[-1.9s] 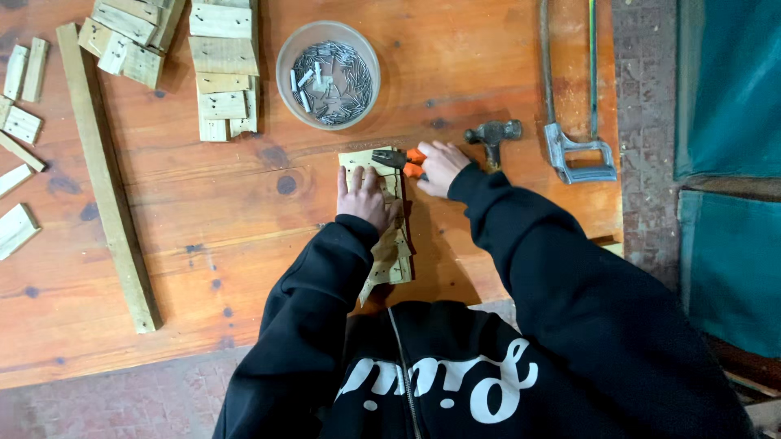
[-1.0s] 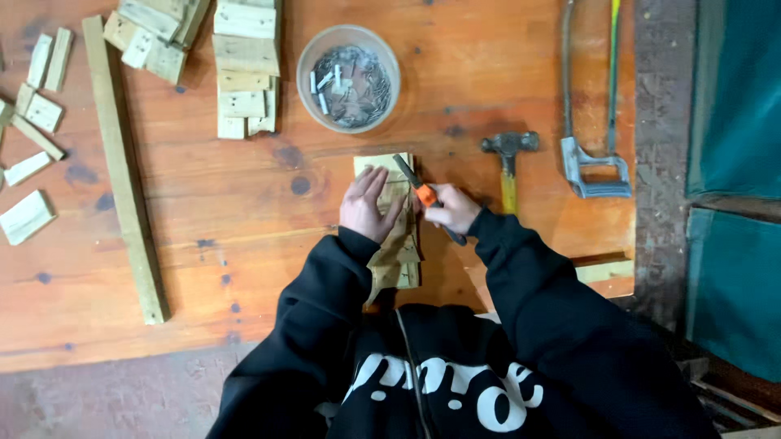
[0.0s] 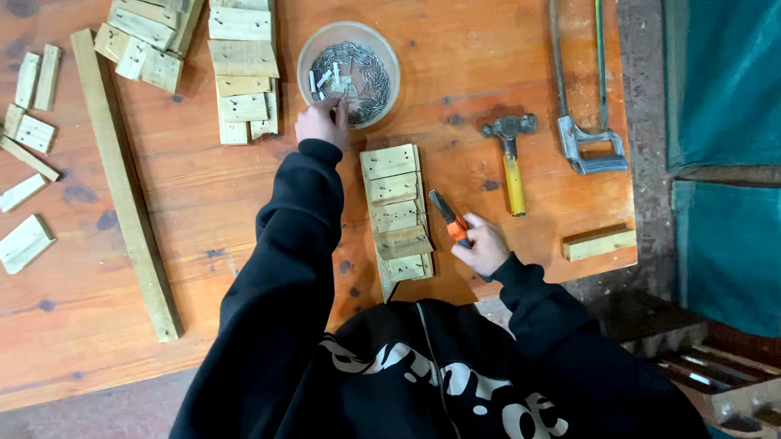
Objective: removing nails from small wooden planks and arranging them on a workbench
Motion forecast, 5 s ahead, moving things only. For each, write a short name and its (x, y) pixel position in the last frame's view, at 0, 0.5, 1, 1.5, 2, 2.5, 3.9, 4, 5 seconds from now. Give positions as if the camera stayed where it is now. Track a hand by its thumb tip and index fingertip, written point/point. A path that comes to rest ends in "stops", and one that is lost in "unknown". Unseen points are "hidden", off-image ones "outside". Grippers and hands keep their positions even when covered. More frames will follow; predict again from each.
orange-handled pliers: (455, 228) (405, 171) (396, 162) (395, 164) (395, 150) (406, 166) (425, 198) (424, 197) (426, 190)
small metal nail: (372, 160) hidden hidden hidden (359, 137) (371, 154) hidden hidden hidden
left hand: (343, 107)/(341, 109) (369, 176)/(354, 168) (371, 175)/(360, 174) (372, 176)/(361, 174) (371, 175)/(361, 173) (370, 150)/(374, 154) (396, 200)/(361, 175) stops
right hand: (455, 249)/(470, 252) (413, 192)/(422, 187) (406, 181)/(419, 171) (404, 179)/(420, 165) (400, 168)/(422, 168) (408, 180)/(425, 196) (427, 217)/(445, 209) (427, 216)/(445, 208) (430, 208)/(448, 200)

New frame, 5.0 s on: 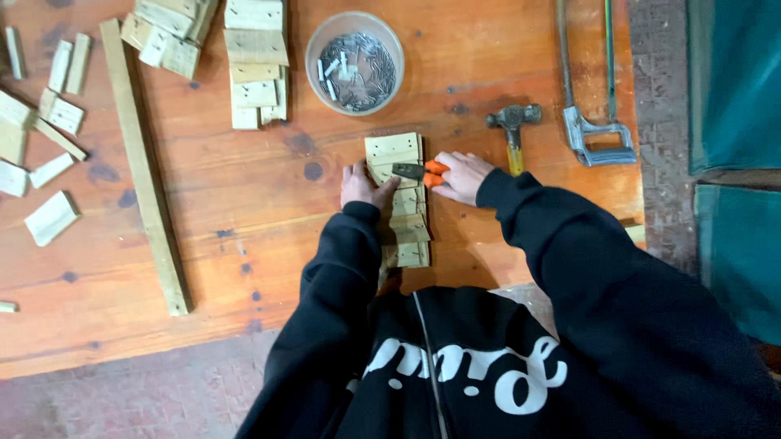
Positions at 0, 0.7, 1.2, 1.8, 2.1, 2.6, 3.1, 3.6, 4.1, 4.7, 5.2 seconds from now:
orange-handled pliers: (428, 173) (426, 169) (422, 173) (424, 175) (410, 181) (405, 176) (401, 175) (404, 167) (409, 165) (420, 156) (446, 189)
small metal nail: hidden hidden hidden hidden hidden (374, 179) (368, 176) (373, 146) (382, 156) (372, 133) hidden
left hand: (398, 181)/(367, 160) (398, 181)/(366, 159) (404, 160)/(397, 155) (346, 115)/(345, 125) (340, 130)/(339, 133) (378, 187)/(365, 181) (378, 186)/(367, 187) (374, 181)/(358, 173) (381, 151)/(382, 152) (373, 134)/(373, 135) (351, 134)/(345, 124)
right hand: (432, 191)/(451, 184) (428, 179)/(446, 189) (423, 182)/(434, 204) (423, 190)/(439, 200) (411, 200)/(429, 198) (407, 194)/(425, 183) (408, 191)/(423, 180) (405, 178)/(421, 192) (410, 175)/(425, 193) (420, 168)/(432, 187) (446, 201)/(453, 217)

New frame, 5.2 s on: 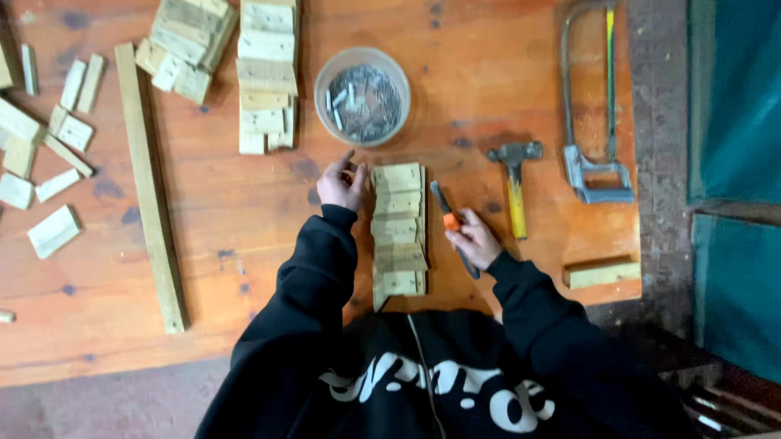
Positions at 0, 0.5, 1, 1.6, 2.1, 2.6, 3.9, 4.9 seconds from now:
orange-handled pliers: (449, 219) (434, 236) (431, 233) (431, 229) (419, 233) (443, 268) (403, 235) (405, 229)
small metal nail: hidden hidden hidden (400, 212) (391, 215) (348, 138) hidden hidden
left hand: (359, 162)/(352, 152) (400, 239)/(367, 214) (396, 242)/(368, 217) (397, 244)/(365, 217) (391, 219)/(392, 219) (350, 140)/(348, 139) (381, 236)/(367, 224) (377, 237)/(358, 222)
right hand: (449, 231)/(456, 247) (436, 259)/(448, 255) (436, 253)/(450, 244) (433, 247)/(450, 247) (418, 248)/(429, 261) (438, 278)/(432, 276) (411, 253)/(423, 241) (413, 248)/(425, 245)

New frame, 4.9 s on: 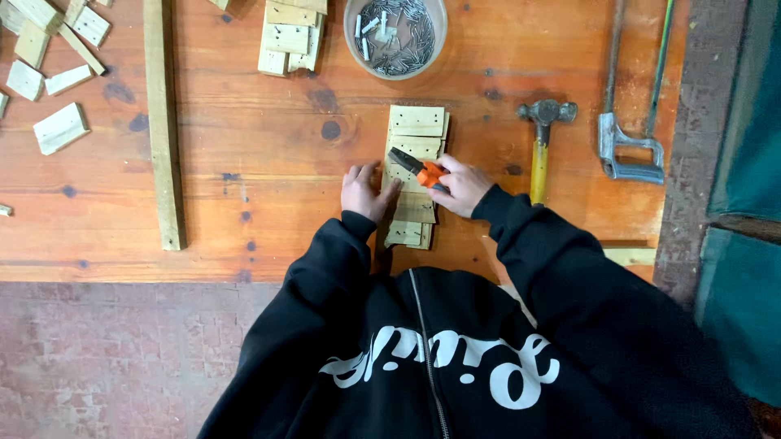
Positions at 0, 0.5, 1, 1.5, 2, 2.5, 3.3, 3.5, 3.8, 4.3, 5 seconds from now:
orange-handled pliers: (426, 173) (433, 173) (460, 214) (447, 222) (443, 213) (444, 209) (443, 207) (445, 206) (445, 212) (450, 217) (454, 204)
small metal nail: hidden hidden hidden hidden hidden hidden hidden hidden (414, 200) (425, 183) (388, 125)
left hand: (396, 179)/(378, 162) (404, 154)/(404, 156) (390, 75)/(382, 67) (410, 201)/(386, 165) (414, 214)/(382, 182) (416, 212)/(381, 182) (413, 212)/(380, 184) (414, 212)/(381, 184) (415, 213)/(382, 183) (425, 208)/(414, 191) (384, 129)/(385, 131)
right hand: (431, 194)/(444, 194) (430, 192)/(442, 198) (453, 226)/(458, 241) (442, 240)/(459, 244) (448, 236)/(460, 228) (450, 231)/(463, 226) (457, 230)/(465, 222) (459, 229)/(467, 219) (454, 234)/(467, 230) (449, 245)/(454, 246) (444, 221)/(445, 224)

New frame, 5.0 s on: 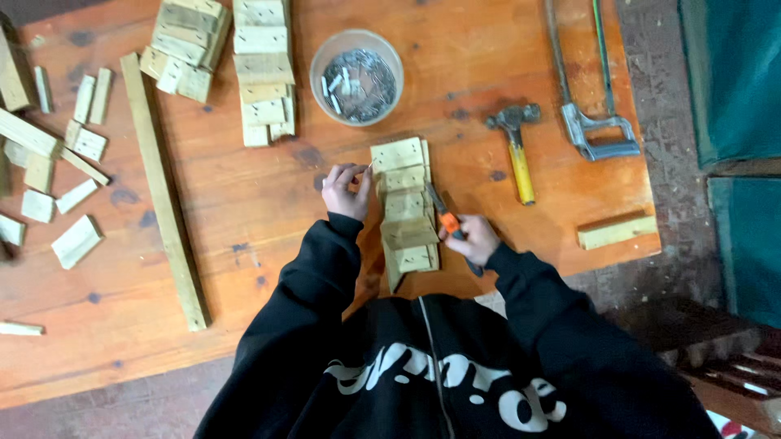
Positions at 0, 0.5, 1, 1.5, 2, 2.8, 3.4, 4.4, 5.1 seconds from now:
orange-handled pliers: (448, 221) (449, 228) (428, 230) (417, 231) (413, 231) (413, 223) (419, 228) (453, 223) (451, 229)
small metal nail: (369, 165) (358, 124) hidden hidden hidden hidden hidden hidden hidden
small metal nail: hidden hidden hidden hidden hidden (379, 227) (384, 214) (355, 122) hidden
left hand: (365, 168)/(367, 170) (355, 126)/(352, 125) (373, 221)/(370, 215) (394, 247)/(380, 228) (394, 246)/(381, 234) (395, 239)/(381, 233) (390, 228)/(382, 221) (356, 125)/(354, 123) (367, 174)/(364, 169)
right hand: (443, 239)/(444, 241) (443, 245)/(453, 252) (427, 249)/(447, 248) (427, 249)/(439, 238) (427, 245)/(439, 231) (424, 240)/(439, 230) (422, 245)/(443, 253) (449, 238)/(455, 253) (447, 244)/(460, 246)

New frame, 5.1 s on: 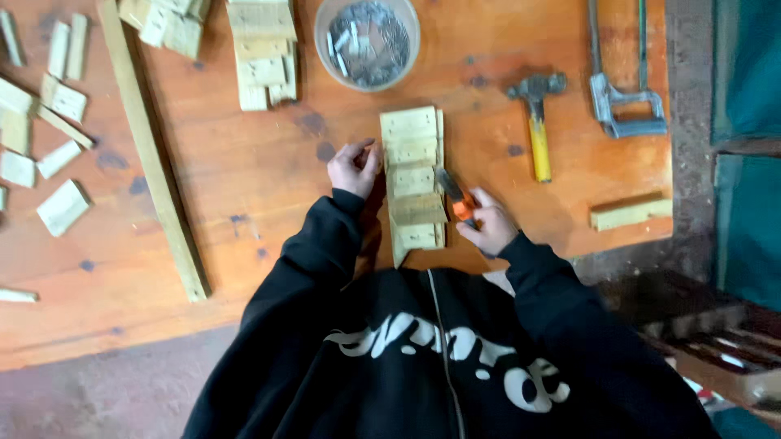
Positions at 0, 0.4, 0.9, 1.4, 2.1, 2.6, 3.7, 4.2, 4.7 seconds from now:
orange-handled pliers: (461, 206) (459, 235) (451, 238) (448, 239) (453, 244) (453, 255) (455, 212) (453, 182) (445, 216)
small metal nail: hidden hidden hidden hidden (424, 223) (426, 233) (374, 126) (362, 79) hidden
left hand: (373, 144)/(371, 138) (404, 231)/(387, 207) (418, 240)/(387, 208) (419, 241)/(388, 209) (419, 244)/(388, 217) (430, 245)/(430, 246) (374, 128)/(374, 128) (363, 84)/(361, 79) (376, 202)/(374, 193)
right hand: (457, 222)/(470, 225) (462, 255)/(476, 253) (459, 260)/(472, 255) (457, 259)/(468, 252) (458, 265)/(472, 262) (453, 278)/(466, 278) (446, 229)/(457, 238) (452, 200)/(465, 205) (442, 236)/(451, 234)

